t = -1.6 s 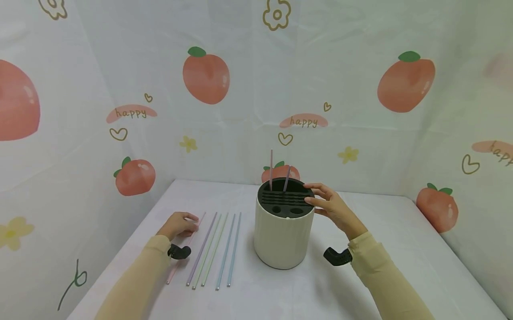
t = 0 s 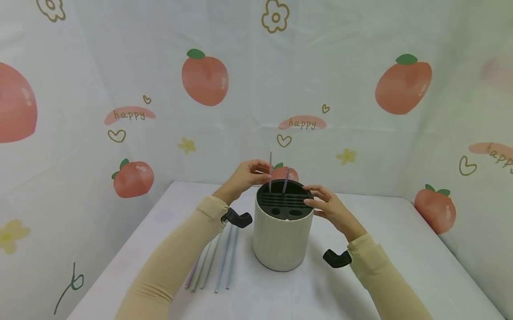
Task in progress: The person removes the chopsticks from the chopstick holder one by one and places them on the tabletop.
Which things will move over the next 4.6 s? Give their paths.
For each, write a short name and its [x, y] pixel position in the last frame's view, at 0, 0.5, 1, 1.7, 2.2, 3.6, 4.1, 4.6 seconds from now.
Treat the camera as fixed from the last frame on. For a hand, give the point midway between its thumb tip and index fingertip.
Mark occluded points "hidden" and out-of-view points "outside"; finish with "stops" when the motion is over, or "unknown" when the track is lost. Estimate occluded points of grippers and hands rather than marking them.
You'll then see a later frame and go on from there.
pink chopstick: [270, 174] [270, 173] [253, 137] [190, 197] [177, 244] [180, 248] stops
left hand: [270, 174] [270, 175] [246, 124] [189, 172] [184, 220] [188, 230] [187, 226] [229, 180]

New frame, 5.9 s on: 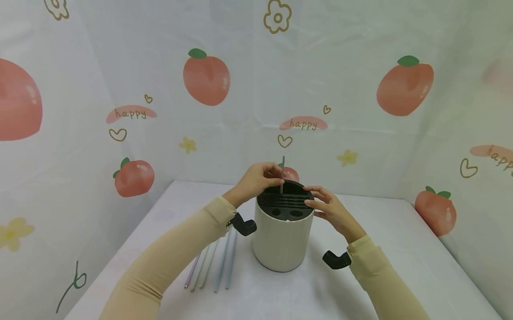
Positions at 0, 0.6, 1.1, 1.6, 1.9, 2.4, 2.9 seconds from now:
purple chopstick: [282, 178] [229, 133] [195, 198] [194, 239] [194, 245] stops
left hand: [282, 180] [216, 113] [194, 174] [199, 217] [201, 225] [202, 229] [201, 230]

